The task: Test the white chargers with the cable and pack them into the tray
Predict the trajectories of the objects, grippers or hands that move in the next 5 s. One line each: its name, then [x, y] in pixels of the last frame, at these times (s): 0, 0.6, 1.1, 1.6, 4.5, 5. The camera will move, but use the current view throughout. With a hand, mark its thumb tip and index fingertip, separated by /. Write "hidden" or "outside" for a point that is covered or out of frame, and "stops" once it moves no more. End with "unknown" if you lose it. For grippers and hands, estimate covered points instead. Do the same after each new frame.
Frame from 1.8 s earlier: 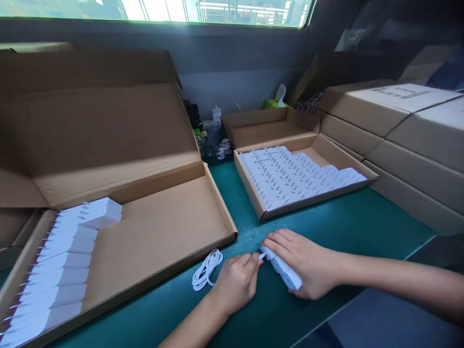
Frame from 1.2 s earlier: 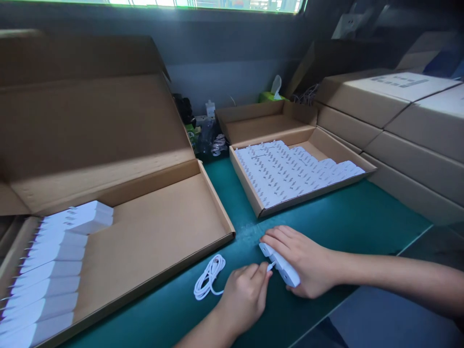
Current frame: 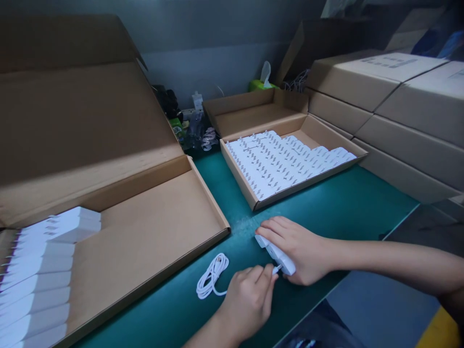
white coiled USB cable: [212, 276] [215, 275] [207, 265] [201, 260] hidden hidden
bunch of white chargers: [276, 254] [277, 253] [275, 252] [285, 244] hidden hidden
left hand: [273, 279]/[277, 269] [275, 276]/[281, 267] [261, 275]/[269, 266] [243, 255]/[249, 245] unknown
right hand: [288, 269]/[257, 236] [288, 267]/[257, 235] [289, 270]/[256, 234] [310, 281]/[275, 219] outside outside

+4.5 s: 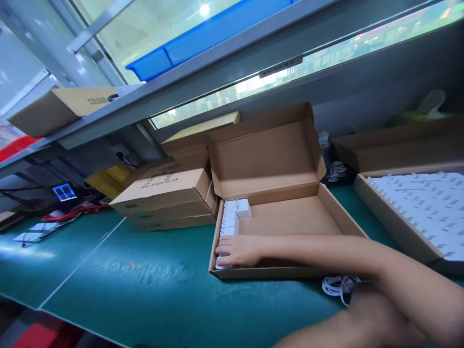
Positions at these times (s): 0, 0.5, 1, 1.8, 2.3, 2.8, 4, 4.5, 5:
white coiled USB cable: hidden hidden hidden [336, 272] [333, 265] [339, 272] [342, 271] [344, 274] [347, 277]
bunch of white chargers: [224, 259] [227, 262] [237, 260] [299, 240] [359, 221] [458, 293] [436, 286] [432, 284] [430, 282]
right hand: [229, 267]/[218, 266] [233, 271]/[213, 272] [246, 268]/[228, 268] [304, 246]/[291, 239] [365, 239]/[348, 222] outside/[441, 277] [461, 307]/[419, 274] [454, 304]/[426, 279] [456, 305]/[422, 275]

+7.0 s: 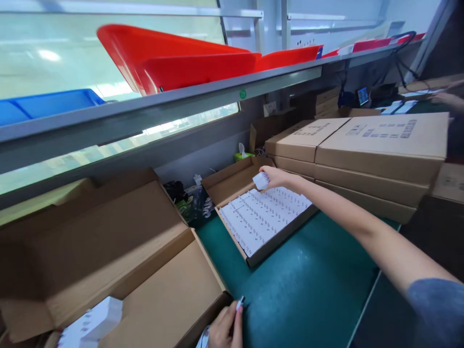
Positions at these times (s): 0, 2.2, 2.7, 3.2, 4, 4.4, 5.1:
white coiled USB cable: [203, 339] hidden hidden hidden outside outside [222, 336]
bunch of white chargers: hidden outside outside outside [278, 302] [279, 299] [277, 296]
right hand: [264, 190]/[259, 175] outside outside outside/[228, 299] [301, 326]/[260, 283] [298, 318]/[263, 287] [297, 316]/[264, 287]

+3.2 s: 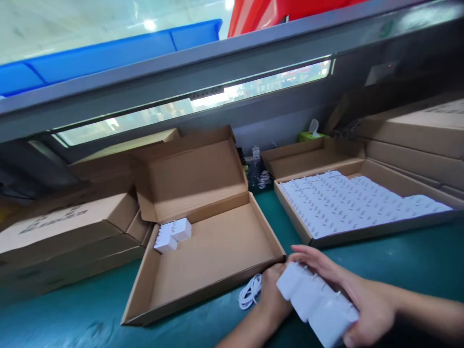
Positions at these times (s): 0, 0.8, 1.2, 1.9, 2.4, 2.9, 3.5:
white coiled USB cable: hidden [259, 284] [273, 284] [274, 276] [266, 279] [277, 283] [277, 288]
bunch of white chargers: [317, 303] [344, 281] stops
right hand: outside/[292, 252] [370, 313]/[322, 255] [365, 304]/[323, 260] [366, 302]/[324, 260] [367, 303]/[322, 257] stops

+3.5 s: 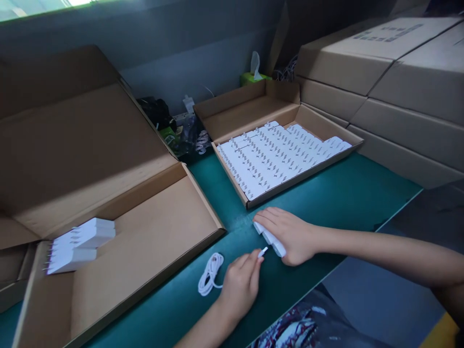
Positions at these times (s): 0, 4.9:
bunch of white chargers: [98, 231] [100, 251]
right hand: [283, 252]/[254, 225] [96, 268]/[75, 261]

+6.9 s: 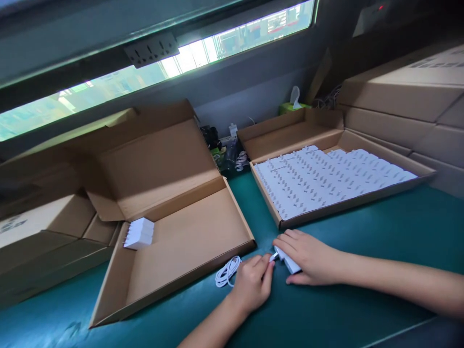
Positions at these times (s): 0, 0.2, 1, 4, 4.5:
bunch of white chargers: [288, 259] [287, 259] [287, 257] [314, 145] [314, 146]
left hand: [271, 265]/[276, 262] [273, 261]/[278, 260] [280, 277]/[286, 269] unknown
right hand: [291, 281]/[275, 250] [291, 289]/[275, 249] [285, 277]/[276, 246] [311, 141]/[313, 140] [310, 143]/[313, 141]

